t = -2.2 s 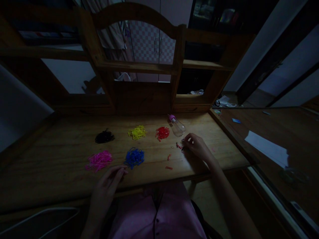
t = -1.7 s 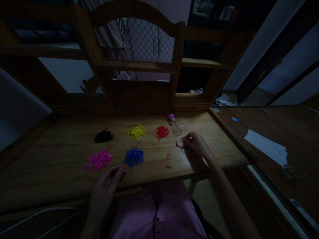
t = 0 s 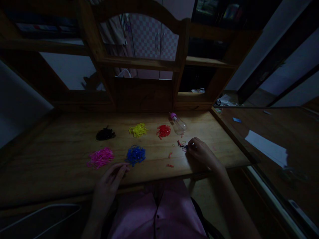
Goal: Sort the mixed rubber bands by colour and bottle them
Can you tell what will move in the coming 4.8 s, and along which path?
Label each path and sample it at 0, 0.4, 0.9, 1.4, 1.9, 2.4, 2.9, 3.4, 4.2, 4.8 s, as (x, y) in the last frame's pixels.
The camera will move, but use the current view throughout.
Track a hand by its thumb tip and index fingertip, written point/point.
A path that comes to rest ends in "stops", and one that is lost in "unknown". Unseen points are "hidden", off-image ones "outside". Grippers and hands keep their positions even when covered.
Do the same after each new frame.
blue rubber band: (186, 147) (188, 148) (175, 145) (140, 151) hidden hidden hidden hidden hidden hidden
pink rubber band: (181, 145) (181, 145) (181, 145) (181, 145) (181, 145) (179, 143) (186, 144) (186, 145) (185, 152) (169, 164)
left hand: (125, 168)/(126, 166) (125, 169)/(126, 166) (125, 168)/(127, 166) (124, 168)/(127, 165) (125, 168)/(126, 166) (125, 168)/(126, 166) (125, 168)/(126, 166) (125, 168)/(126, 166) (124, 168)/(125, 165) (166, 167)/(168, 164)
right hand: (190, 148)/(189, 147) (192, 148)/(191, 147) (177, 146)/(176, 143) (144, 152)/(137, 152) (188, 144)/(186, 138) (182, 140)/(180, 141) (189, 145)/(187, 144) (190, 145)/(189, 146) (185, 152)/(186, 153) (172, 166)/(169, 167)

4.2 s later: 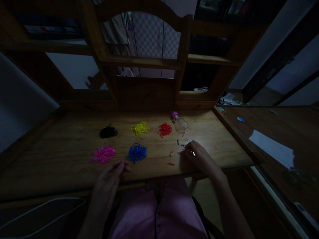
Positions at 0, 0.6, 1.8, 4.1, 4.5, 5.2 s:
pink rubber band: (185, 150) (169, 161) hidden hidden hidden hidden
left hand: (126, 165)/(127, 162) (166, 164)/(168, 161) (172, 167)/(173, 165) unknown
right hand: (186, 150)/(187, 152) (172, 164)/(169, 165) (178, 165)/(176, 166) (173, 155)/(170, 153) (171, 149)/(166, 148) (178, 148)/(175, 147)

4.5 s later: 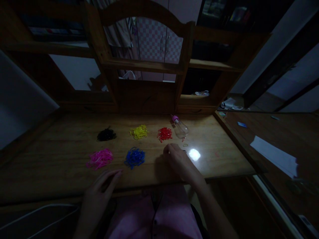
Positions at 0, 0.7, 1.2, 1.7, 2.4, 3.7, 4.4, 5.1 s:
pink rubber band: hidden hidden hidden hidden (169, 161) (155, 173) (157, 173) hidden
left hand: (120, 176)/(121, 172) (119, 175)/(120, 170) (121, 174)/(121, 170) (151, 169)/(150, 163) (150, 162)/(151, 158) (156, 174)/(155, 175) (159, 175)/(158, 172) (86, 174)/(100, 165)
right hand: (170, 155)/(165, 154) (177, 154)/(174, 153) (175, 157)/(172, 156) (174, 157)/(171, 156) (174, 159)/(173, 159) (193, 150)/(192, 146) (188, 142)/(183, 140) (188, 142)/(189, 140)

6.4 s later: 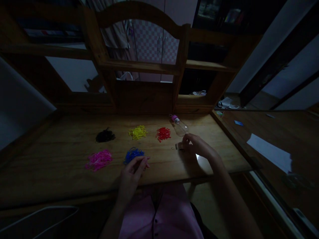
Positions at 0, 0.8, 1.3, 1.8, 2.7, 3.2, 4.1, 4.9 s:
left hand: (146, 161)/(147, 159) (144, 150)/(145, 150) (147, 138)/(148, 135) (166, 155)/(168, 155) (157, 156)/(158, 156) (158, 160)/(159, 160) (158, 163)/(160, 162) (160, 160)/(162, 161)
right hand: (188, 144)/(185, 143) (171, 153)/(169, 149) (187, 150)/(185, 149) (184, 148)/(181, 147) (177, 143)/(176, 140) (182, 142)/(180, 142) (179, 147)/(179, 146) (177, 146)/(178, 144)

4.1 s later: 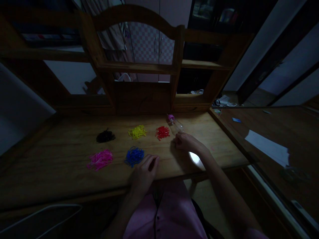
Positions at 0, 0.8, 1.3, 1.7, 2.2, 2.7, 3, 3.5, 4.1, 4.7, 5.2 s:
black rubber band: (175, 142) (172, 142) (171, 142) (171, 142) (170, 141) (173, 144) (169, 154) (168, 155) (167, 155) (170, 157) (167, 158)
left hand: (158, 160)/(159, 159) (160, 158)/(161, 159) (160, 158)/(162, 159) (160, 158)/(162, 159) (160, 158)/(162, 159) (161, 157)/(162, 158) (168, 157)/(168, 154) (167, 155)/(167, 155) (169, 159)/(169, 157) (170, 160)/(171, 162) (168, 160)/(165, 158)
right hand: (178, 145)/(177, 143) (176, 143)/(177, 142) (176, 144)/(177, 141) (175, 144)/(174, 141) (174, 144)/(173, 141) (176, 145)/(175, 143) (172, 156)/(170, 153) (170, 158)/(170, 157) (170, 158)/(170, 158) (172, 161)/(172, 158) (172, 162)/(171, 160)

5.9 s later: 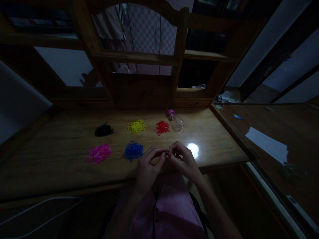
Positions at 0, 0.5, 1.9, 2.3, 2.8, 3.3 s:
left hand: (165, 154)/(169, 152) (167, 156)/(171, 153) (165, 154)/(164, 152) (165, 155)/(162, 152) (164, 155)/(165, 152) (165, 157)/(167, 153)
right hand: (170, 155)/(171, 154) (170, 155)/(170, 155) (169, 158)/(170, 157) (168, 157)/(169, 156) (167, 161)/(168, 160) (169, 159)/(169, 159)

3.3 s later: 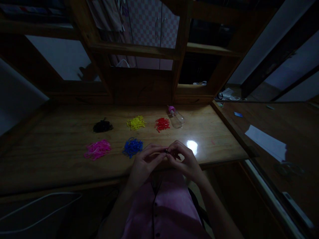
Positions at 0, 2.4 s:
black rubber band: (165, 151) (100, 124)
left hand: (165, 154)/(167, 150) (102, 124)/(101, 122)
right hand: (169, 156)/(169, 156) (176, 140)/(175, 138)

